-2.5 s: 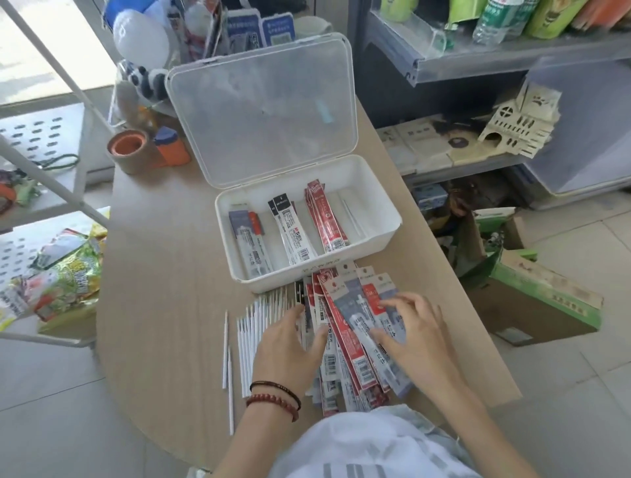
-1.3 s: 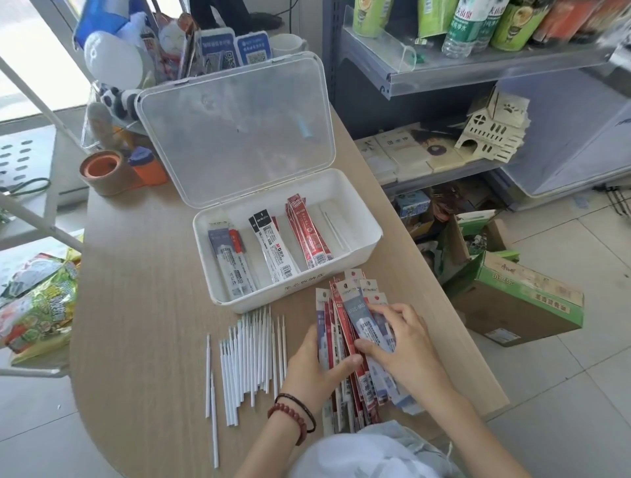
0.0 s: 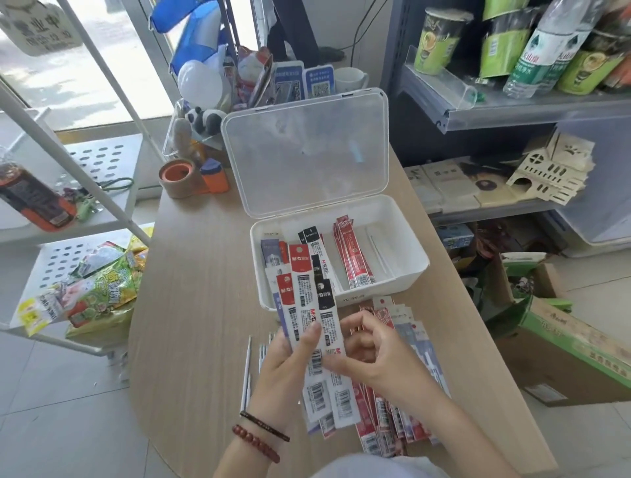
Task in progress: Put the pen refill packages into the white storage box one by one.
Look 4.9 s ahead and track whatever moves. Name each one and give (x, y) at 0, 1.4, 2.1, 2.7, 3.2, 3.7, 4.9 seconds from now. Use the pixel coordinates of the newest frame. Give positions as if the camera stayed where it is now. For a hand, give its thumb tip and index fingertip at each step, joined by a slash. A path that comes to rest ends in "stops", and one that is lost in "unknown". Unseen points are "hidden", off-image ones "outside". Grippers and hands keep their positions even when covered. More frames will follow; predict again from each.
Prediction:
bunch of mixed refill packages: (304, 340) (276, 268) (279, 270) (278, 270) (282, 270) (285, 277) (275, 273)
black-topped white refill package: (334, 350) (321, 264) hidden hidden hidden hidden hidden
black-topped white refill package: hidden (284, 234) (316, 247) (319, 256) (322, 262) (322, 262) hidden
red-topped white refill package: (308, 310) (278, 242) (284, 243) (283, 243) (289, 242) (316, 245) (316, 264)
red-topped white refill package: (299, 340) (272, 264) (277, 264) (275, 265) (277, 265) (286, 270) (270, 268)
left hand: (317, 327)/(328, 313) (292, 247)/(287, 248) (298, 253)/(292, 253) (296, 253)/(289, 252) (303, 254)/(293, 254) (312, 257)/(305, 258) (291, 250)/(290, 252)
right hand: (320, 359)/(332, 328) (314, 238)/(325, 233) (322, 249)/(321, 230) (323, 253)/(328, 237) (311, 237)/(315, 246) (315, 236)/(320, 241) (312, 260)/(317, 246)

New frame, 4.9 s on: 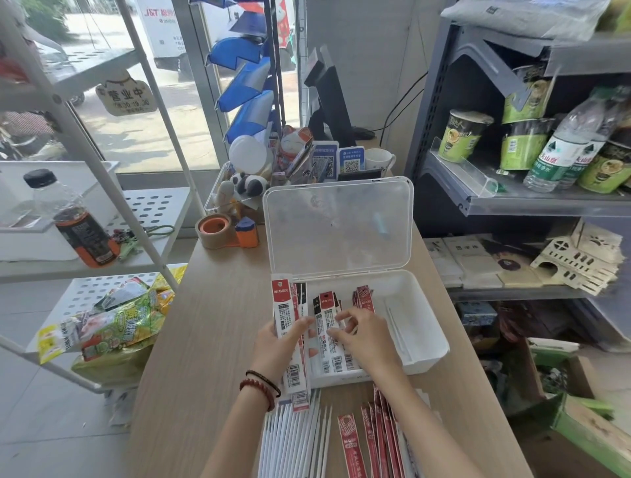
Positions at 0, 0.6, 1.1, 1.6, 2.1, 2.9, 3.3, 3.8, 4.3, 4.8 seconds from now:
black-topped white refill package: hidden (317, 334) (335, 323) (337, 330) (341, 346) hidden hidden hidden hidden hidden
black-topped white refill package: hidden hidden (307, 323) (307, 323) (320, 323) (336, 323) (340, 327) (337, 330) stops
blue-grey refill package: hidden hidden hidden hidden hidden hidden hidden hidden (306, 312) (325, 312)
right hand: (329, 328)/(335, 314) (319, 322)/(323, 323) (335, 313)/(339, 323) (339, 319)/(345, 322) (323, 318)/(327, 322) (337, 315)/(336, 306) (342, 316)/(338, 301) (340, 319)/(341, 304) (330, 307)/(334, 307) (325, 315)/(329, 314)

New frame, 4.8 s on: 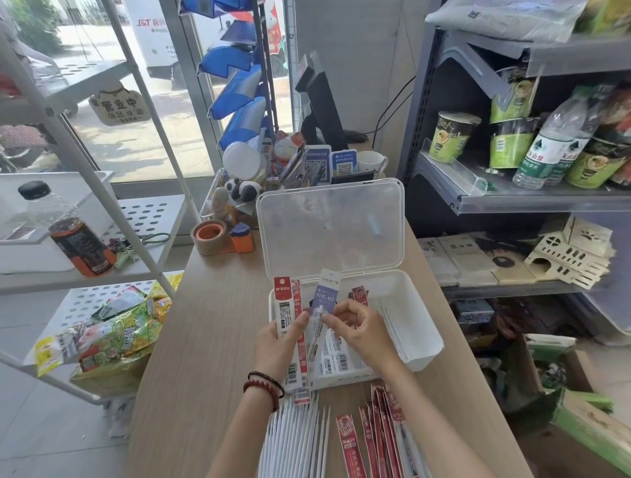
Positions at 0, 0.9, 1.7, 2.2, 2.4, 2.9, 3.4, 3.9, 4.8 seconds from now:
bunch of mixed refill packages: (295, 338) (247, 345) (234, 358) hidden hidden hidden hidden hidden hidden
blue-grey refill package: (320, 313) (292, 328) (292, 338) stops
red refill package: (301, 337) hidden (244, 353) (292, 321) (343, 313) (366, 322) (369, 325) (366, 317) (366, 317)
red-topped white refill package: (287, 331) (244, 339) (226, 351) (277, 318) (296, 321) (309, 326) (312, 325) (307, 321) (332, 330)
left hand: (309, 314)/(310, 317) (266, 320)/(265, 316) (249, 333)/(247, 338) (294, 295)/(307, 299) (314, 300)/(327, 308) (312, 309)/(314, 314) (307, 312)/(309, 310) (303, 307)/(305, 306) (259, 338)/(263, 335)
right hand: (321, 316)/(324, 315) (298, 322)/(301, 304) (281, 328)/(279, 319) (289, 320)/(291, 326) (342, 309)/(342, 311) (366, 321)/(369, 319) (369, 314)/(375, 311) (307, 329)/(314, 312) (333, 334)/(340, 321)

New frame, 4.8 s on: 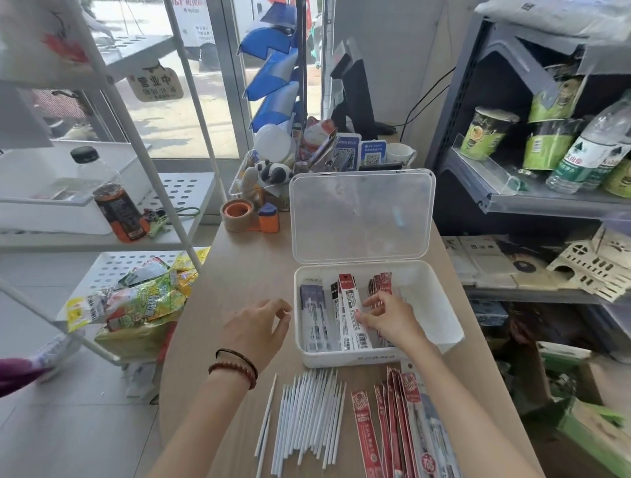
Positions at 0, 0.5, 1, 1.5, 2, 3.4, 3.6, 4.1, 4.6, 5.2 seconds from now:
bunch of red and grey refill packages: (404, 426) (404, 426) (404, 426) (427, 459) (417, 456) (398, 415) (388, 380) (360, 350) (355, 338) (353, 319)
red refill package: hidden hidden hidden hidden hidden hidden (381, 395) (375, 363) (394, 344) (395, 298)
left hand: (286, 311)/(289, 308) (294, 320)/(298, 318) (355, 431)/(355, 427) (388, 433)/(370, 410) (410, 460)/(372, 403) (385, 426)/(377, 417) (378, 379)/(368, 372) (366, 352)/(353, 339) (355, 342)/(345, 330) (361, 325)/(348, 313)
right hand: (354, 315)/(362, 304) (374, 333)/(378, 326) (442, 434)/(452, 417) (422, 447)/(434, 420) (399, 448)/(412, 421) (407, 421)/(406, 408) (383, 393)/(381, 385) (367, 356)/(373, 349) (383, 337)/(388, 346) (394, 295)/(401, 281)

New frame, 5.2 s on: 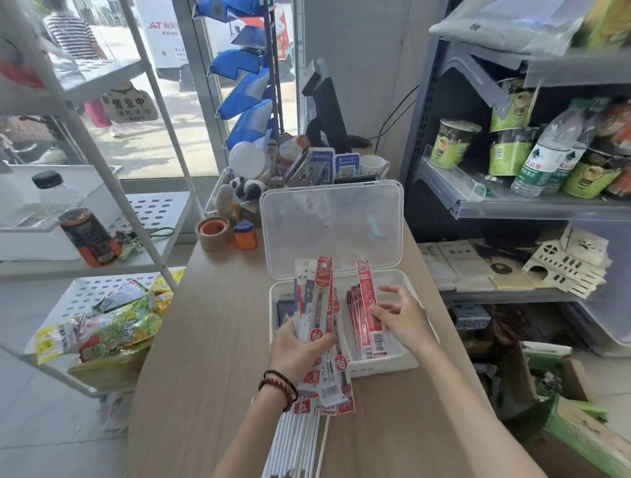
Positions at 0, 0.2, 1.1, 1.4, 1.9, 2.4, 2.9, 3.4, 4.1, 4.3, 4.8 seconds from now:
bunch of red and grey refill packages: (315, 335) (315, 334) (311, 333) (310, 332) (307, 330) (308, 330) (303, 328) (293, 339) (286, 337) (283, 337) (290, 335)
red refill package: (371, 309) (367, 314) (366, 321) (363, 320) (363, 320) hidden hidden hidden hidden hidden hidden
red refill package: hidden hidden hidden (338, 343) (376, 308) (370, 313) (367, 321) (354, 312) (354, 312) (354, 312) hidden
red refill package: hidden hidden hidden hidden hidden hidden (314, 309) (308, 329) (337, 327) (363, 306) (363, 320)
left hand: (336, 338)/(322, 327) (334, 337)/(320, 325) (330, 333)/(317, 321) (330, 331)/(317, 321) (328, 329)/(314, 321) (329, 330)/(315, 321) (326, 326)/(314, 321) (318, 339)/(307, 335) (307, 334)/(294, 330) (307, 335)/(294, 331) (315, 336)/(302, 332)
right hand: (369, 306)/(376, 291) (366, 314)/(371, 304) (366, 319)/(372, 316) (342, 314)/(343, 314) (366, 300)/(376, 312) (368, 317)/(369, 303) (363, 317)/(369, 307) (323, 334)/(324, 328) (341, 322)/(345, 321) (369, 299)/(374, 302) (366, 318)/(372, 311)

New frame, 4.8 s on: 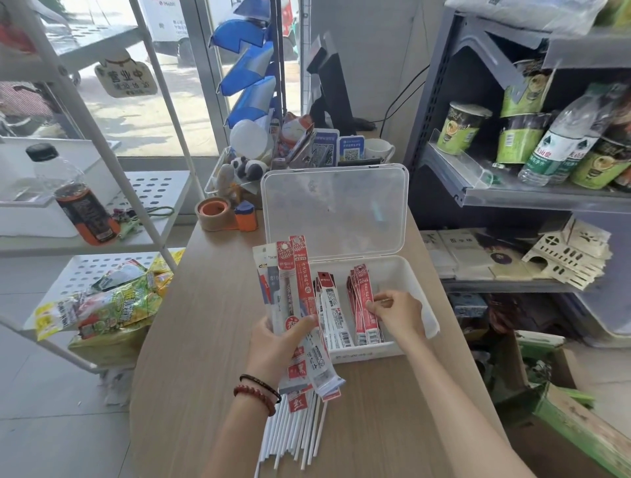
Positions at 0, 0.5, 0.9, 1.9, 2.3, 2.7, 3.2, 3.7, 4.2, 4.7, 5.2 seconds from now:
red refill package: (307, 293) (304, 287) (316, 284) (321, 282) (349, 282) (362, 299) (361, 299) (361, 299) (361, 299) hidden hidden
red refill package: hidden hidden hidden hidden (320, 322) (317, 316) (315, 316) (313, 319) (344, 295) (367, 304) (365, 300)
red refill package: hidden hidden hidden hidden hidden hidden hidden hidden (301, 308) (309, 304) (321, 301)
left hand: (317, 319)/(303, 314) (318, 316)/(304, 313) (328, 317)/(316, 312) (332, 316)/(319, 308) (327, 318)/(314, 313) (320, 317)/(306, 311) (315, 315)/(303, 310) (311, 314)/(301, 313) (315, 318)/(302, 316) (315, 319)/(302, 317) (318, 316)/(308, 313)
right hand: (366, 303)/(373, 296) (369, 297)/(375, 290) (324, 293)/(329, 283) (329, 295)/(336, 282) (349, 287)/(356, 276) (366, 303)/(371, 295) (368, 297)/(376, 289) (320, 325)/(324, 319) (346, 295)/(350, 284) (369, 306)/(373, 297) (329, 299)/(331, 288)

